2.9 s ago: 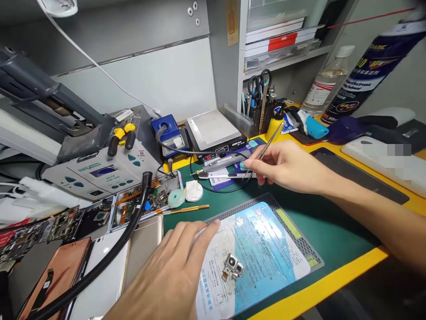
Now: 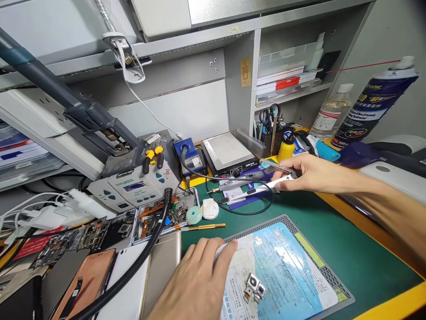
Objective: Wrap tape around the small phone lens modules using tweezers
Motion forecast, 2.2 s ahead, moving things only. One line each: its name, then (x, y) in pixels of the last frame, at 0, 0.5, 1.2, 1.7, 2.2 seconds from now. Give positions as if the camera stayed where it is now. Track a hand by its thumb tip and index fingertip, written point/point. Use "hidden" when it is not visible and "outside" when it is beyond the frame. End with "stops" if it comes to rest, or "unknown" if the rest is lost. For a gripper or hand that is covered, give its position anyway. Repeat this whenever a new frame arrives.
metal tweezers: (278, 167) (281, 166) (275, 175) (270, 183) (274, 171)
white pen: (256, 190) (257, 190) (254, 190) (245, 192) (249, 196)
left hand: (207, 294)/(235, 243) (219, 297)/(235, 244) outside/(234, 245) outside/(231, 244) (207, 271)/(229, 240)

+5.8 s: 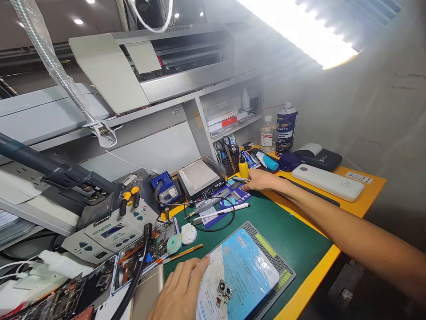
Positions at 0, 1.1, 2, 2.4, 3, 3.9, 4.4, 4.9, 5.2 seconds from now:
metal tweezers: (240, 180) (241, 165) (243, 173) stops
left hand: (210, 299)/(209, 258) (207, 297)/(208, 257) (205, 315)/(208, 258) (203, 314)/(208, 258) (200, 313)/(208, 259) (216, 308)/(211, 258) (206, 312)/(210, 258) (207, 319)/(208, 258) (203, 316)/(208, 258)
right hand: (244, 188)/(247, 184) (237, 180)/(240, 179) (237, 179)/(239, 179) (236, 179)/(238, 177) stops

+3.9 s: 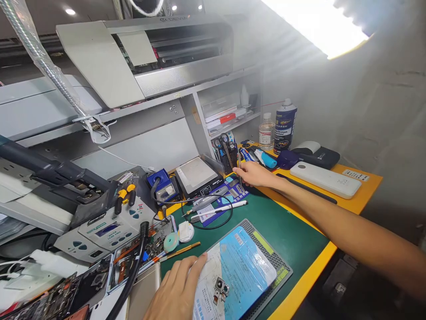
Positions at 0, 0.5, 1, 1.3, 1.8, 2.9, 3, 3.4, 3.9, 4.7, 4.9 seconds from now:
left hand: (214, 305)/(208, 256) (203, 309)/(207, 255) (204, 316)/(205, 256) (200, 313)/(205, 256) (201, 312)/(205, 256) (201, 314)/(205, 257) (201, 312)/(205, 256) (202, 313)/(205, 256) (198, 309)/(205, 257) (198, 295)/(208, 256) (194, 291)/(206, 256)
right hand: (233, 176)/(235, 175) (233, 176)/(235, 174) (232, 176)/(235, 175) (232, 176)/(234, 175) (232, 176)/(234, 174) (232, 175)/(235, 174) (233, 175)/(235, 173) (233, 174)/(235, 172) (228, 175)/(230, 178) (226, 182)/(228, 183) (226, 182)/(228, 182)

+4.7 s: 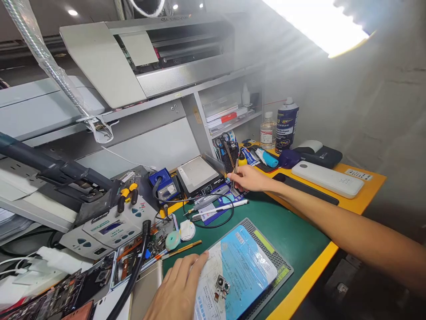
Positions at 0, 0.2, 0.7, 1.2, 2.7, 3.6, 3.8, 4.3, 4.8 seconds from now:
metal tweezers: (235, 172) (235, 171) (233, 175) (234, 173) (240, 161) (222, 206) (225, 213) (233, 227) (241, 228)
left hand: (199, 292)/(209, 255) (195, 289)/(207, 254) (198, 289)/(207, 254) (190, 301)/(206, 255) outside/(206, 255) (171, 254)/(168, 246) (172, 227)/(167, 220) (163, 227)/(160, 219) (163, 233)/(164, 228)
right hand: (227, 181)/(229, 182) (227, 181)/(229, 181) (225, 183)/(227, 183) (224, 183)/(227, 185) (228, 166)/(229, 167) (211, 208)/(218, 211) (218, 214)/(223, 215) (246, 219)/(250, 217) (282, 200)/(288, 197)

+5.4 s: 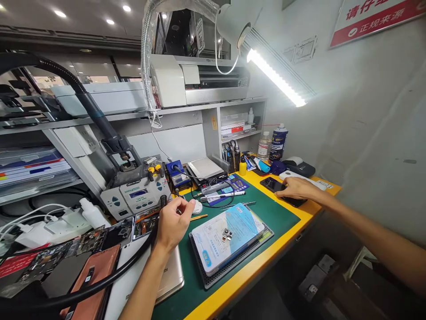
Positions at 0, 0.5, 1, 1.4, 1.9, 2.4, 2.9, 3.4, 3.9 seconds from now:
black smartphone: (281, 190) (281, 189) (286, 177) (278, 181) stops
left hand: (194, 199)/(191, 203) (195, 200)/(192, 199) (193, 198)/(191, 197) (194, 199)/(192, 199) (197, 201)/(191, 214) (201, 206)/(199, 214) (203, 208)/(200, 216) stops
right hand: (279, 191)/(281, 188) (276, 187)/(278, 186) (277, 169)/(275, 174) (280, 169)/(265, 181) (278, 174)/(266, 178) stops

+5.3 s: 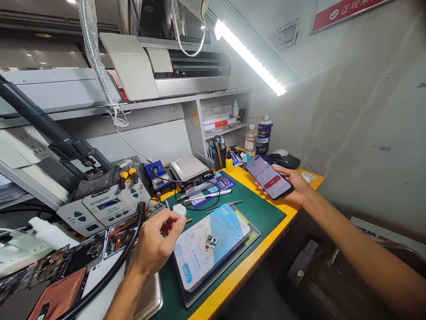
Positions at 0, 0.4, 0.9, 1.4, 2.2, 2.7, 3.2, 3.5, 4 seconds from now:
metal tweezers: (226, 204) (226, 204) (226, 204) (226, 204) (221, 193) (205, 194) (218, 209) (220, 212) (220, 213)
black smartphone: (269, 177) (263, 182) (260, 182) (262, 185) stops
left hand: (184, 219)/(182, 231) (184, 219)/(183, 228) (185, 217)/(179, 223) (181, 215)/(173, 229) (207, 249)/(207, 236) (205, 247)/(206, 242) (200, 246)/(205, 238) (201, 249)/(203, 241) (198, 248)/(204, 241)
right hand: (265, 169)/(256, 176) (264, 184)/(265, 179) (260, 188)/(263, 181) (234, 208)/(237, 205) (218, 205)/(222, 203) (199, 206)/(207, 210) (210, 229)/(208, 232) (212, 234)/(205, 233) (211, 236)/(204, 236)

